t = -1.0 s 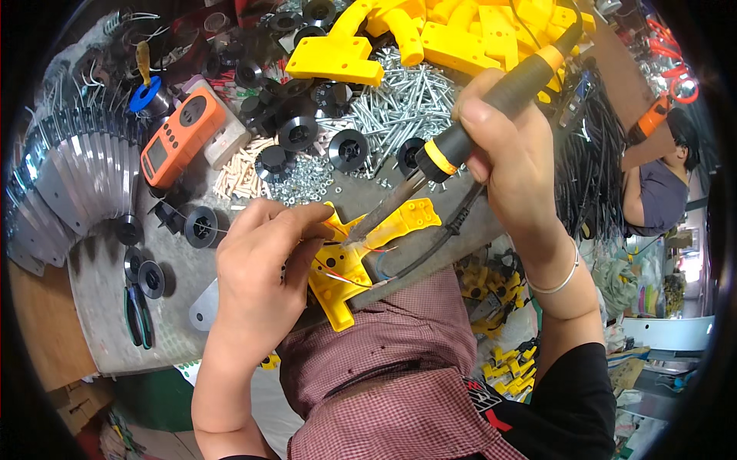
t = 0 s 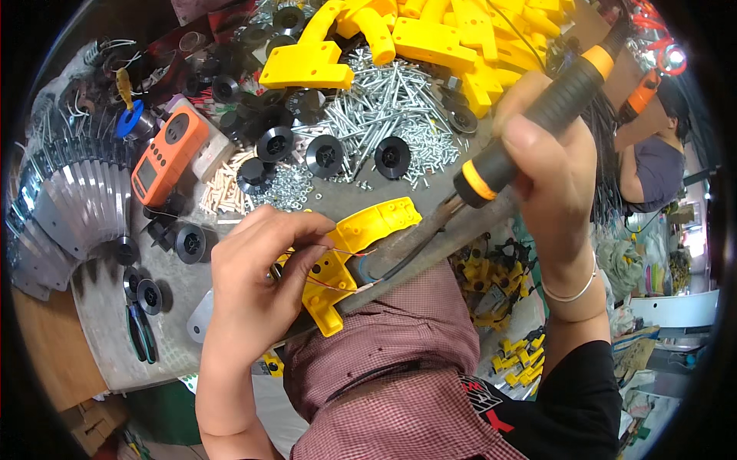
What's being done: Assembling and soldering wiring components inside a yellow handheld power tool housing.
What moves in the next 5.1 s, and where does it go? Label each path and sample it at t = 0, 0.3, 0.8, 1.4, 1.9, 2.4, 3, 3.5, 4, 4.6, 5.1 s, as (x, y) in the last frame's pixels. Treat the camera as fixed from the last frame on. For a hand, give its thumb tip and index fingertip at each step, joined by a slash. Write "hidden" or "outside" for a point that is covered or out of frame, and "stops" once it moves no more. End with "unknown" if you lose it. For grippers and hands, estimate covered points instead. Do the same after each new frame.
black and yellow soldering iron: (497, 164) (468, 167) (442, 162) (452, 165) (472, 161) (412, 202) (419, 197) (442, 191) (450, 185) (480, 130) (413, 150)
yellow tool housing with wires and metal blade: (328, 267) (331, 269) (330, 269) (331, 269) (318, 267) (318, 267) (318, 267) (318, 267) (318, 267) (322, 263) (312, 259)
thin solder wire: (190, 224) (197, 222) (200, 217) (203, 218) (264, 250) (186, 259) (192, 253) (192, 245) hidden hidden hidden
left hand: (310, 251)/(324, 228) (325, 240)/(332, 217) (335, 237)/(339, 214) (338, 239)/(339, 215) (254, 285)/(264, 254) (279, 289)/(295, 250) (286, 287)/(309, 248) (289, 284)/(317, 247) (203, 287)/(205, 258) (317, 300)/(327, 284) (309, 285)/(311, 273)
right hand: (515, 115)/(494, 126) (495, 118)/(481, 130) (481, 126)/(480, 125) (479, 133)/(476, 132) (503, 115)/(494, 125) (453, 137)/(448, 148) (453, 138)/(445, 150) (455, 143)/(449, 149) (449, 142)/(446, 146) (497, 86)/(484, 97) (457, 102)/(447, 116)

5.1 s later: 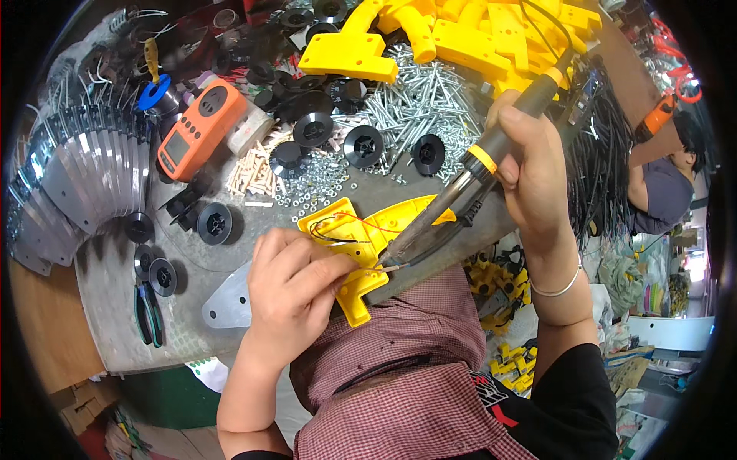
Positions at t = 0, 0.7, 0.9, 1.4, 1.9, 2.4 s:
black and yellow soldering iron: (492, 148) (468, 147) (457, 146) (483, 71) (246, 16) (202, 45)
left hand: (339, 274)/(345, 262) (335, 268)/(327, 260) (337, 270)/(330, 259) (334, 270)/(338, 258) (347, 288)/(355, 269) (340, 275)/(339, 267)
right hand: (506, 109)/(493, 120) (467, 102)/(461, 110) (458, 101)/(454, 110) (490, 49)/(476, 64) (259, 19)/(248, 2) (398, 280)/(400, 256)

